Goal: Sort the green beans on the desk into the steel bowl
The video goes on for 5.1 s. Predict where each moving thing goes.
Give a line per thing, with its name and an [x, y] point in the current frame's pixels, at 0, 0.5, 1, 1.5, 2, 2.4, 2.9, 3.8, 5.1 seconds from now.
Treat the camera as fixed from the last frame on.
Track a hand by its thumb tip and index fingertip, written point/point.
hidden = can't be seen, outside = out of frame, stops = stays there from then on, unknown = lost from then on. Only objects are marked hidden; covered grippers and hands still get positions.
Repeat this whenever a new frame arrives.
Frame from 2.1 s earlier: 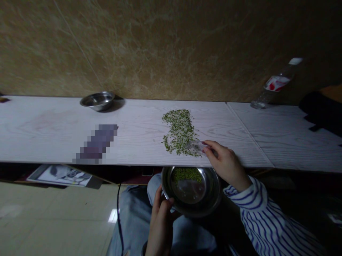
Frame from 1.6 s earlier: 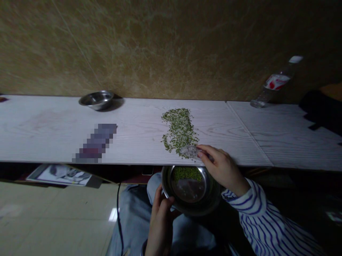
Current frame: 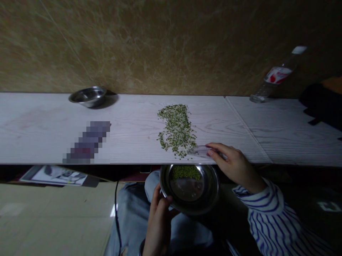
large steel bowl with green beans: [189, 188] [189, 187] [189, 187] [190, 188] [191, 188] [190, 188] [189, 187] [188, 187] [177, 185]
clear plastic protractor: [200, 150] [197, 152] [195, 153] [199, 153] [195, 155] [191, 154] [193, 156] [188, 151] [164, 138]
pile of green beans mixed with rice: [177, 129] [177, 129] [177, 129] [177, 129] [177, 129] [177, 129] [177, 129] [176, 130] [174, 120]
left hand: [169, 193]/[163, 177] [170, 192]/[165, 177] [169, 192]/[164, 177] [170, 193]/[164, 178] [171, 193]/[166, 177] [169, 193]/[164, 178] [168, 193]/[165, 178] [167, 193]/[163, 178] [155, 189]/[152, 177]
right hand: [210, 152]/[205, 146] [206, 153]/[200, 147] [205, 154]/[199, 149] [209, 155]/[204, 149] [205, 156]/[200, 151] [201, 155]/[195, 149] [203, 158]/[197, 151] [196, 153]/[190, 146] [168, 141]/[169, 142]

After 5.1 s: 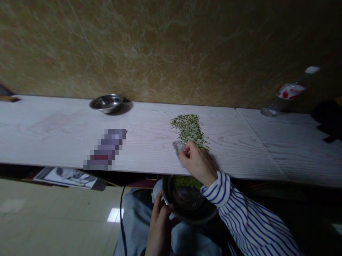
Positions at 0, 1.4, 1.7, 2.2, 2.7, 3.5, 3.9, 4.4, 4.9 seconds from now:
large steel bowl with green beans: [191, 197] [199, 195] stops
clear plastic protractor: [179, 149] [197, 142] [201, 148] [200, 159] [203, 165] [204, 159] [208, 158] [206, 160] [210, 160]
left hand: [170, 201]/[165, 186] [180, 196]/[174, 182] [180, 197]/[173, 182] [181, 197]/[174, 183] [181, 196]/[176, 182] [181, 196]/[175, 183] [180, 196]/[174, 182] [179, 197]/[173, 183] [179, 200]/[173, 186]
right hand: [183, 151]/[184, 153] [204, 145]/[203, 144] [209, 150]/[207, 149] [209, 160]/[205, 159] [211, 163]/[208, 162] [214, 159]/[210, 159] [217, 160]/[215, 159] [216, 163]/[214, 162] [220, 163]/[218, 163]

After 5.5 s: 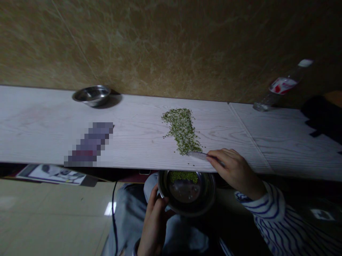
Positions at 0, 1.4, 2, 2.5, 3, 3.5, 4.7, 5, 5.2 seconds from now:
large steel bowl with green beans: [186, 191] [186, 191] [185, 190] [185, 190] [185, 190] [184, 191] [180, 190] [177, 187] [173, 184]
clear plastic protractor: [200, 156] [195, 155] [195, 157] [190, 159] [189, 157] [190, 155] [184, 151] [181, 152] [181, 156]
left hand: [166, 194]/[163, 180] [165, 194]/[161, 179] [164, 194]/[160, 179] [164, 193]/[160, 179] [164, 194]/[160, 180] [163, 194]/[159, 180] [159, 194]/[157, 179] [156, 192]/[153, 177] [154, 190]/[150, 176]
right hand: [209, 159]/[207, 158] [205, 158]/[202, 157] [206, 160]/[203, 160] [202, 160]/[198, 159] [199, 159]/[196, 157] [200, 157]/[197, 155] [192, 155]/[190, 154] stops

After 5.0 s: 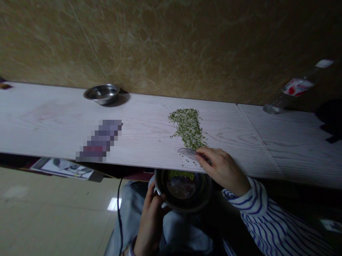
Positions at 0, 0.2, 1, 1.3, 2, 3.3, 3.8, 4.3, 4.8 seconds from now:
large steel bowl with green beans: [183, 188] [179, 185] [192, 187] [189, 187] [175, 186] [190, 187] [190, 183] stops
clear plastic protractor: [189, 153] [189, 156] [186, 163] [193, 157] [172, 169] [192, 149] [188, 134] [216, 134] [202, 140]
pile of green beans mixed with rice: [188, 129] [188, 129] [188, 129] [188, 129] [188, 129] [188, 129] [186, 121] [189, 126] [187, 126]
left hand: [163, 191]/[160, 176] [161, 189]/[157, 175] [174, 191]/[170, 179] [170, 192]/[167, 179] [156, 194]/[153, 180] [173, 189]/[167, 178] [171, 180]/[165, 172] [175, 182]/[168, 172] [176, 180]/[171, 174]
right hand: [198, 156]/[195, 155] [199, 158]/[196, 157] [197, 166]/[193, 166] [201, 160]/[199, 159] [181, 169]/[179, 168] [199, 147]/[195, 146] [196, 131]/[193, 132] [223, 138]/[220, 137] [206, 145]/[203, 145]

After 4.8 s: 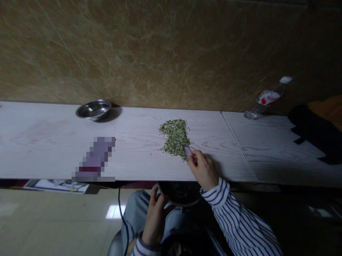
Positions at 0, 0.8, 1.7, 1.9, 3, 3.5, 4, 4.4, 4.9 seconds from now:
clear plastic protractor: [188, 151] [179, 144] [189, 124] [186, 114] [181, 135] [168, 118] [170, 132] [174, 145] [178, 145]
pile of green beans mixed with rice: [176, 138] [175, 140] [176, 141] [176, 141] [177, 144] [178, 143] [178, 145] [174, 144] [175, 145]
left hand: [166, 190]/[163, 183] [164, 192]/[160, 183] [163, 192]/[160, 183] [163, 192]/[159, 183] [162, 192]/[159, 183] [158, 192]/[153, 183] [158, 194]/[154, 183] [160, 194]/[157, 185] [160, 195]/[157, 187]
right hand: [192, 156]/[190, 156] [186, 146]/[184, 146] [193, 124]/[191, 124] [190, 115]/[188, 115] [186, 134]/[184, 134] [174, 117]/[171, 117] [177, 130]/[173, 130] [183, 141]/[178, 141] [186, 146]/[182, 145]

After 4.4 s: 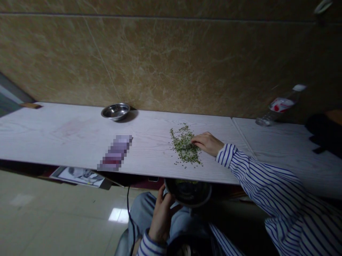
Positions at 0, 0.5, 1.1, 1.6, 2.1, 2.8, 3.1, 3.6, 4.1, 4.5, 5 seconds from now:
clear plastic protractor: [186, 146] [190, 147] [189, 157] [189, 160] [188, 166] [189, 169] [188, 172] [195, 172] [195, 174] [195, 178] [194, 179]
left hand: [172, 191]/[169, 183] [173, 191]/[169, 185] [176, 194]/[170, 184] [175, 194]/[170, 185] [176, 195]/[170, 186] [175, 195]/[170, 186] [175, 195]/[170, 186] [174, 197]/[169, 187] stops
right hand: [194, 143]/[190, 143] [198, 147]/[194, 147] [197, 159]/[192, 159] [198, 162]/[194, 160] [199, 171]/[193, 168] [200, 176]/[194, 173] [200, 179]/[193, 175] [207, 179]/[200, 176] [206, 180]/[200, 177] [206, 183]/[200, 179] [207, 184]/[201, 180]

